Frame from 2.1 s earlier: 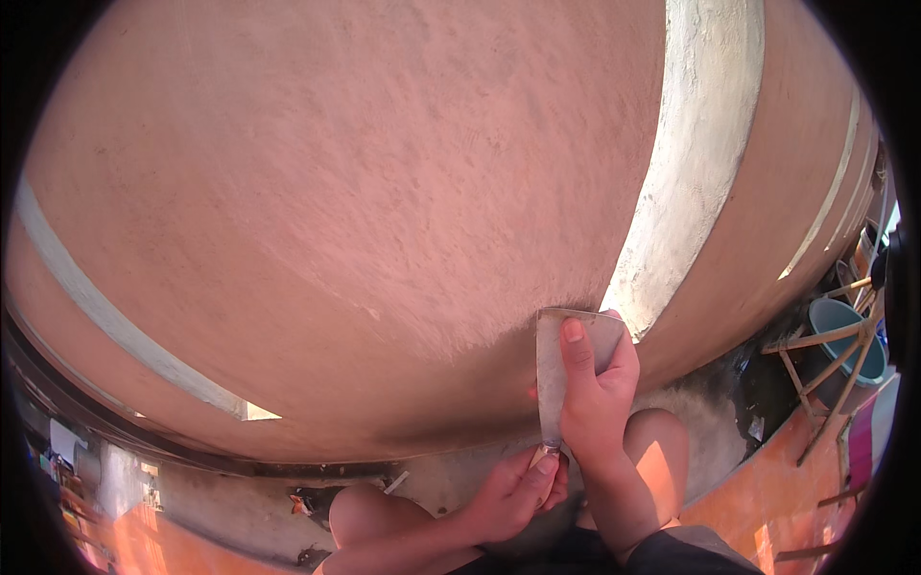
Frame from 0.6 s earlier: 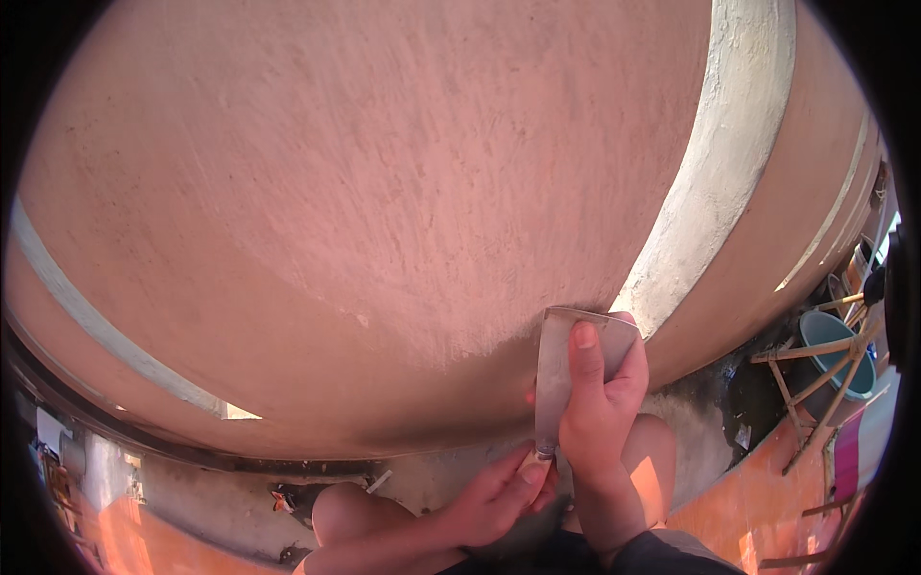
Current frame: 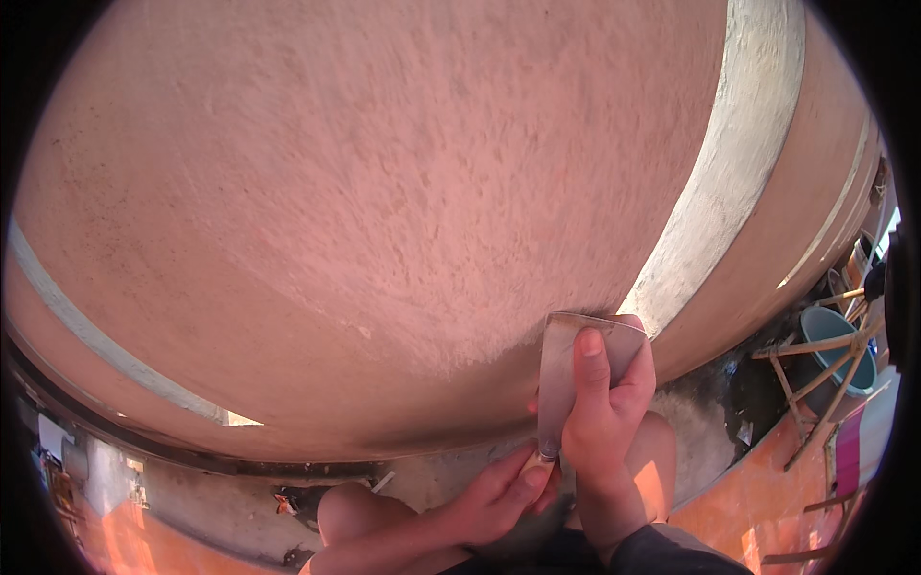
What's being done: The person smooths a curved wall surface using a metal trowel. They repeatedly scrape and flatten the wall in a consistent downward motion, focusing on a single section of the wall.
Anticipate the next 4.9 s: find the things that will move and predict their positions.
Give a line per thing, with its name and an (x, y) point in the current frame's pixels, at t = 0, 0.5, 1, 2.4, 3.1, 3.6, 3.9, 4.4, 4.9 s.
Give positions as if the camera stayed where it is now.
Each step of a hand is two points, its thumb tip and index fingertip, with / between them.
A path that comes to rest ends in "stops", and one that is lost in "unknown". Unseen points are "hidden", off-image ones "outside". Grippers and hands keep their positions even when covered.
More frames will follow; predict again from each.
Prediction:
metal trowel with wooden handle: (561, 382) (560, 385) (557, 385) (553, 387) (590, 345) (563, 411) (606, 342) (594, 324) (600, 316)
left hand: (542, 469)/(559, 477) (541, 484)/(564, 489) (536, 484)/(562, 487) (526, 480)/(551, 482) (494, 458)/(504, 449) (587, 510)/(583, 498) (669, 451)/(650, 429) (682, 415)/(654, 412) (697, 425)/(662, 411)
right hand: (596, 326)/(584, 334) (595, 327)/(583, 330) (593, 326)/(583, 329) (571, 344)/(555, 340) (590, 389)/(564, 439) (563, 445)/(545, 468) (596, 460)/(591, 460) (616, 457)/(599, 436) (594, 467)/(581, 477)

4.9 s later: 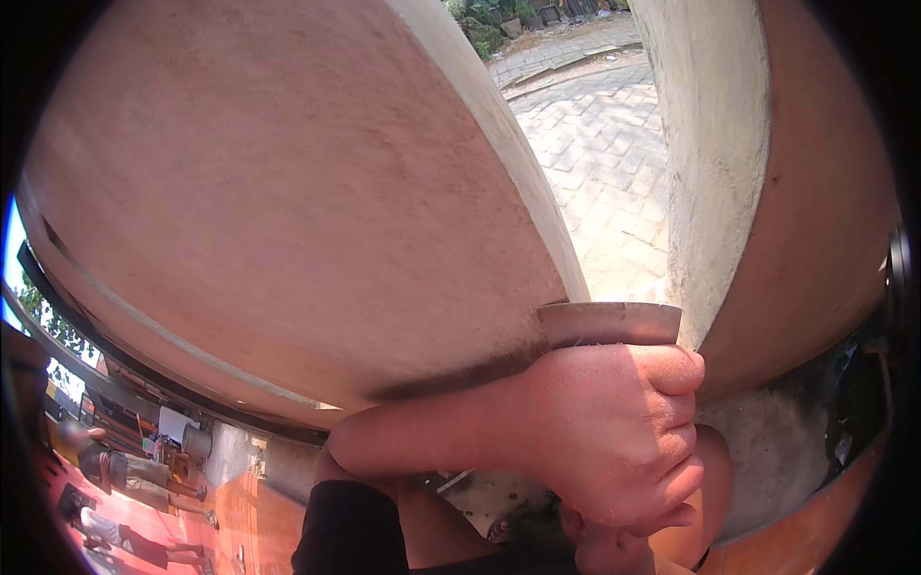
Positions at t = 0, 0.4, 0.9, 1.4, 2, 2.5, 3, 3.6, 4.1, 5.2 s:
metal trowel with wooden handle: (607, 329) (606, 349) (609, 339) (602, 336) (596, 345) (606, 335) (584, 303) (572, 151) (597, 396) (617, 380)
left hand: (686, 491)/(630, 465) (660, 521)/(614, 482) (666, 517)/(619, 478) (666, 512)/(614, 475) (649, 522)/(606, 476) (655, 508)/(611, 469) (668, 512)/(610, 467) (735, 486)/(649, 430) (665, 483)/(624, 477) (665, 485)/(655, 456)
right hand: (586, 494)/(574, 500) (572, 502)/(560, 514) (573, 505)/(561, 516) (566, 500)/(557, 509) (565, 494)/(550, 515) (567, 488)/(553, 503) (571, 488)/(554, 486) (593, 479)/(564, 480) (593, 503)/(587, 511) (620, 363)/(587, 399)

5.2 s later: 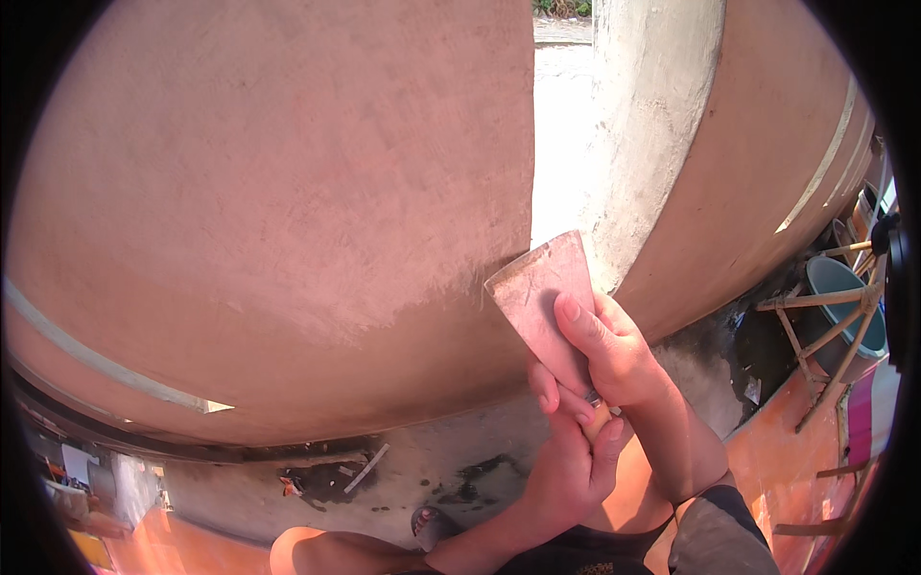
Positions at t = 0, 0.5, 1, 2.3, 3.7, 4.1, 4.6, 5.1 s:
metal trowel with wooden handle: (551, 319) (570, 317) (562, 312) (557, 290) (549, 359) (550, 355) stops
left hand: (617, 422)/(596, 397) (608, 424)/(585, 403) (599, 432)/(582, 418) (576, 414)/(568, 402) (542, 433)/(548, 429) (540, 427)/(550, 434) (551, 428)/(554, 425) (556, 430)/(560, 425)
right hand: (568, 288)/(530, 337) (587, 299)/(545, 341) (575, 300)/(543, 322) (567, 263)/(530, 301) (568, 303)/(579, 290) (568, 296)/(579, 285) (575, 292)/(586, 282) (571, 288)/(581, 279)

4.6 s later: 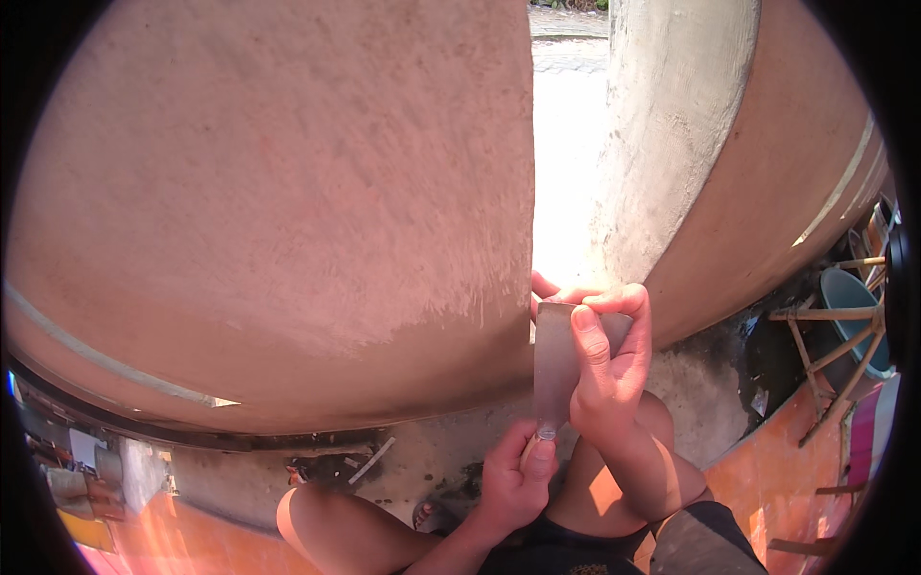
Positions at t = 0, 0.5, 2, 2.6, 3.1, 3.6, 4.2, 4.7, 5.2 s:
left hand: (549, 441)/(553, 437) (554, 443)/(559, 437) (551, 436)/(561, 442) (552, 433)/(559, 438) (557, 436)/(561, 434) (554, 432)/(563, 433) (435, 467)/(434, 476) (485, 455)/(483, 465) (540, 415)/(568, 412)
right hand: (578, 312)/(590, 302) (574, 307)/(585, 299) (571, 296)/(576, 293) (578, 295)/(581, 291) (573, 294)/(577, 292) (573, 290)/(577, 288) (584, 293)/(586, 295) (574, 301)/(573, 299) (573, 287)/(572, 284)

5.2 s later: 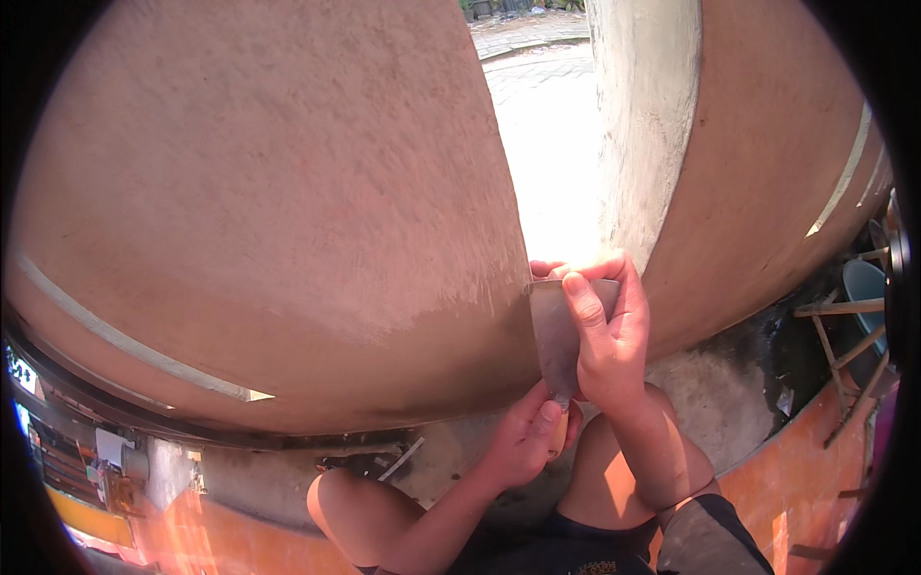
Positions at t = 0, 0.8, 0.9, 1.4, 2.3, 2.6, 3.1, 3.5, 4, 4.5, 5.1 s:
left hand: (553, 402)/(582, 402) (553, 407)/(574, 448) (554, 407)/(574, 448) (558, 400)/(579, 441) (553, 396)/(575, 442) (558, 398)/(577, 442) (556, 393)/(576, 433) (556, 391)/(577, 434) (547, 388)/(577, 434) (552, 385)/(572, 438) (545, 398)/(564, 447)
right hand: (575, 277)/(576, 275) (574, 285)/(579, 283) (575, 286)/(579, 284) (576, 277)/(582, 276) (578, 274)/(581, 275) (585, 277)/(588, 278) (568, 272)/(569, 271) (570, 268)/(573, 270) (566, 265)/(572, 270) (591, 263)/(595, 267) (562, 289)/(583, 278)

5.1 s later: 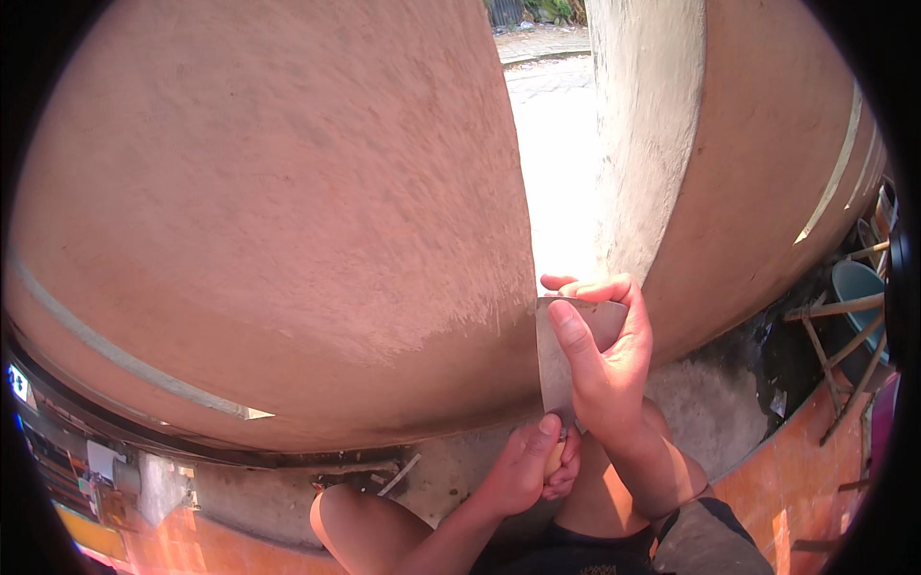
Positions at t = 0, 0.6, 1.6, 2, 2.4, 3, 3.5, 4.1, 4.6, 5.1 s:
metal trowel with wooden handle: (558, 362) (556, 355) (555, 357) (553, 354) (552, 353) (552, 353) (551, 342) (550, 347) (561, 340) (556, 325)
left hand: (547, 412)/(566, 458) (546, 408)/(567, 453) (543, 407)/(564, 452) (541, 405)/(563, 449) (537, 402)/(560, 449) (538, 402)/(561, 450) (536, 397)/(560, 445) (534, 398)/(560, 452) (544, 394)/(568, 449) (538, 386)/(563, 444)
right hand: (564, 308)/(583, 296) (560, 298)/(583, 291) (559, 298)/(582, 290) (557, 298)/(581, 288) (556, 296)/(579, 287) (557, 289)/(579, 279) (559, 281)/(582, 276) (559, 279)/(583, 272) (570, 268)/(592, 265) (565, 253)/(588, 252)

